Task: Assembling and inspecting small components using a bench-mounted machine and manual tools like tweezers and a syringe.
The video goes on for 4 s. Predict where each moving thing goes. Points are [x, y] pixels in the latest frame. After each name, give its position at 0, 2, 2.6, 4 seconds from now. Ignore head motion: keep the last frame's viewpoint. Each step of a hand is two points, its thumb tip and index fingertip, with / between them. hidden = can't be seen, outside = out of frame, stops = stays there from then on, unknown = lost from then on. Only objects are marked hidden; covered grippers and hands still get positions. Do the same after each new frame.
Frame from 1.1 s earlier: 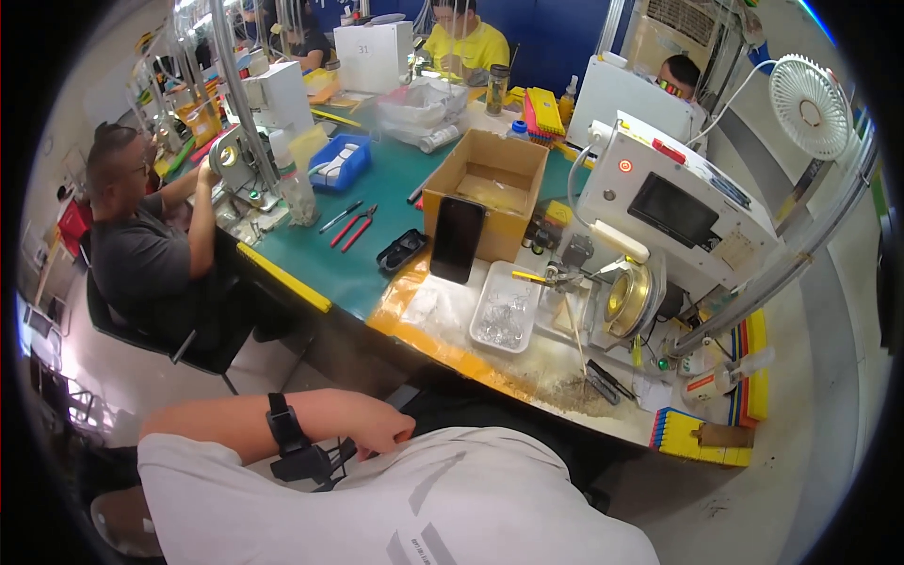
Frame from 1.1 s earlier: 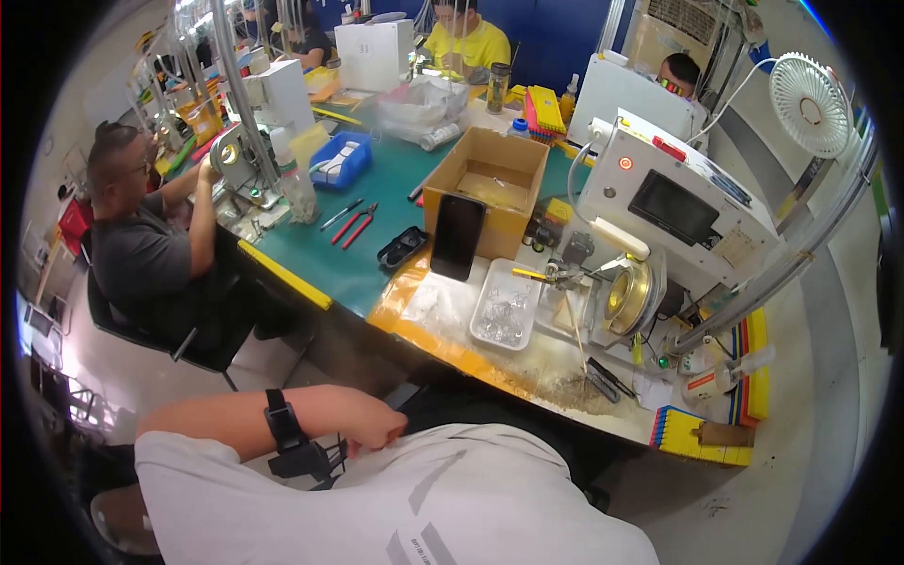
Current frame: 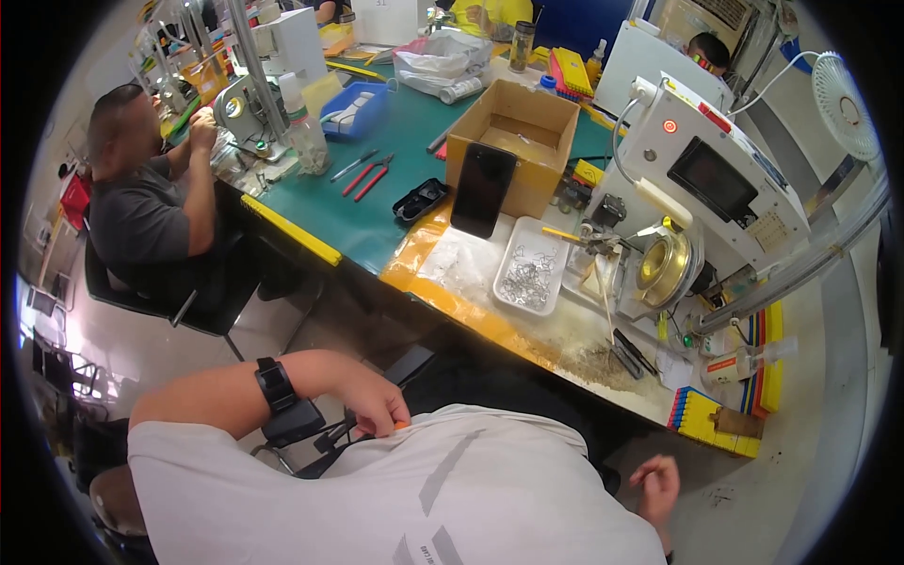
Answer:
left hand: [383, 438]/[391, 448] [424, 410]/[418, 393] [410, 426]/[403, 397] [428, 360]/[430, 347]
right hand: [646, 481]/[648, 464] [450, 361]/[453, 356] [460, 390]/[458, 382] [460, 418]/[454, 405]

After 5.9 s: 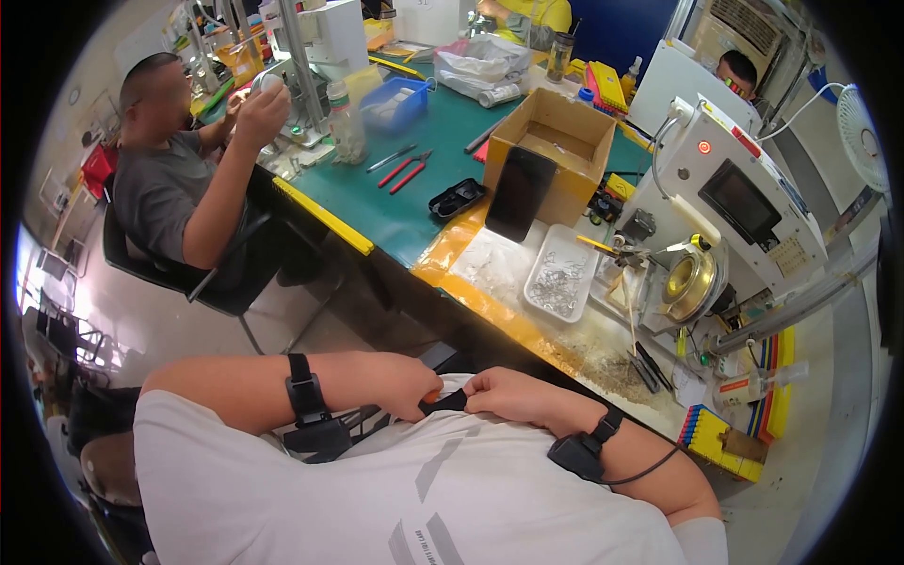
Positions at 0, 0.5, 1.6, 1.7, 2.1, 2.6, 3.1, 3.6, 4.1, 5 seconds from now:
left hand: [419, 419]/[425, 401] [454, 411]/[451, 393] [417, 435]/[436, 399] [419, 431]/[437, 394] [436, 419]/[440, 387] [445, 414]/[441, 379] [447, 410]/[440, 379] [445, 402]/[446, 383] [451, 405]/[460, 385] [445, 398]/[466, 385]
right hand: [470, 407]/[473, 416] [490, 385]/[496, 393] [509, 391]/[512, 388] [505, 391]/[507, 388] [503, 395]/[505, 389] [509, 387]/[514, 380] [511, 398]/[518, 388] [511, 400]/[513, 393] stops

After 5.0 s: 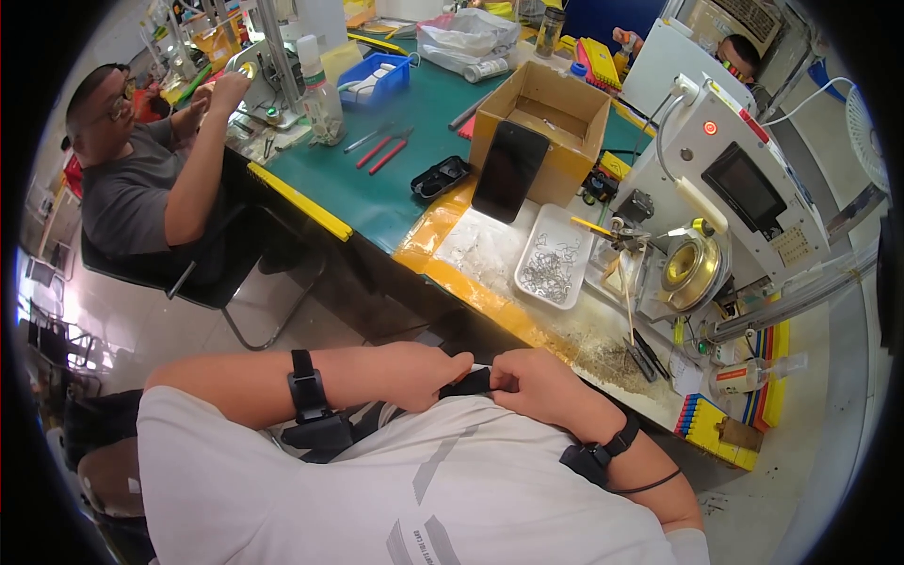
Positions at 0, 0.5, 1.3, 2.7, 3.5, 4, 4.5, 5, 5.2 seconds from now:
left hand: [433, 391]/[455, 376] [435, 399]/[444, 373] [433, 397]/[452, 377] [447, 410]/[454, 377] [504, 388]/[498, 359] [474, 405]/[474, 375] [509, 402]/[500, 379] [502, 403]/[488, 383] [502, 404]/[492, 384]
right hand: [500, 396]/[503, 386] [499, 400]/[501, 391] [501, 400]/[505, 392] [510, 395]/[516, 388] [524, 392]/[530, 386] [522, 395]/[528, 389] [522, 396]/[532, 392] [516, 399]/[525, 396] [517, 399]/[524, 393]

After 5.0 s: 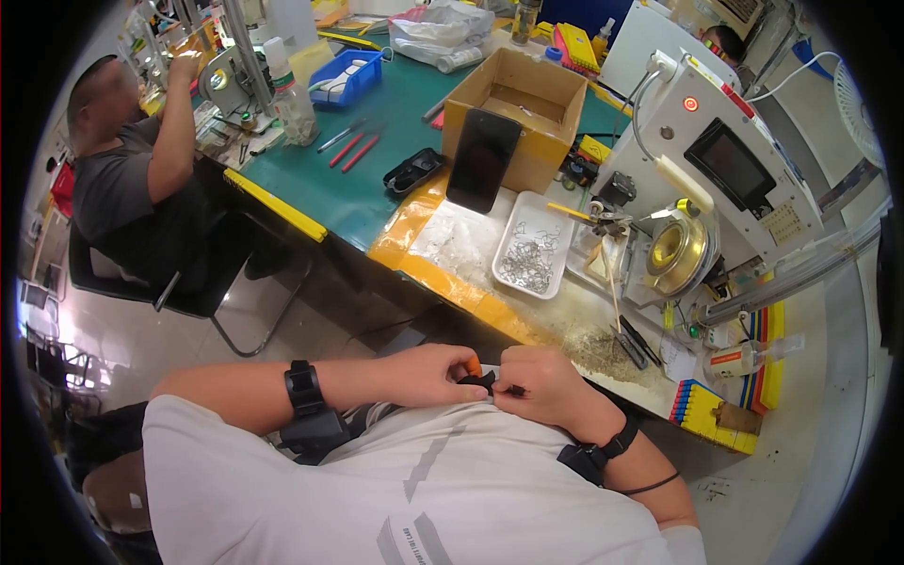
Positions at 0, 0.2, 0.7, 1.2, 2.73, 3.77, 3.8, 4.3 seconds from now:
left hand: [487, 398]/[474, 378] [488, 399]/[477, 379] [484, 394]/[475, 379] [489, 392]/[486, 374] [462, 384]/[470, 374] [462, 373]/[472, 362] [462, 372]/[471, 361] [465, 358]/[462, 353]
right hand: [501, 393]/[510, 390] [502, 393]/[508, 387] [493, 393]/[500, 387] [497, 392]/[503, 380] [501, 389]/[508, 385] [494, 374]/[487, 365] [493, 373]/[483, 364] [472, 372]/[476, 366]

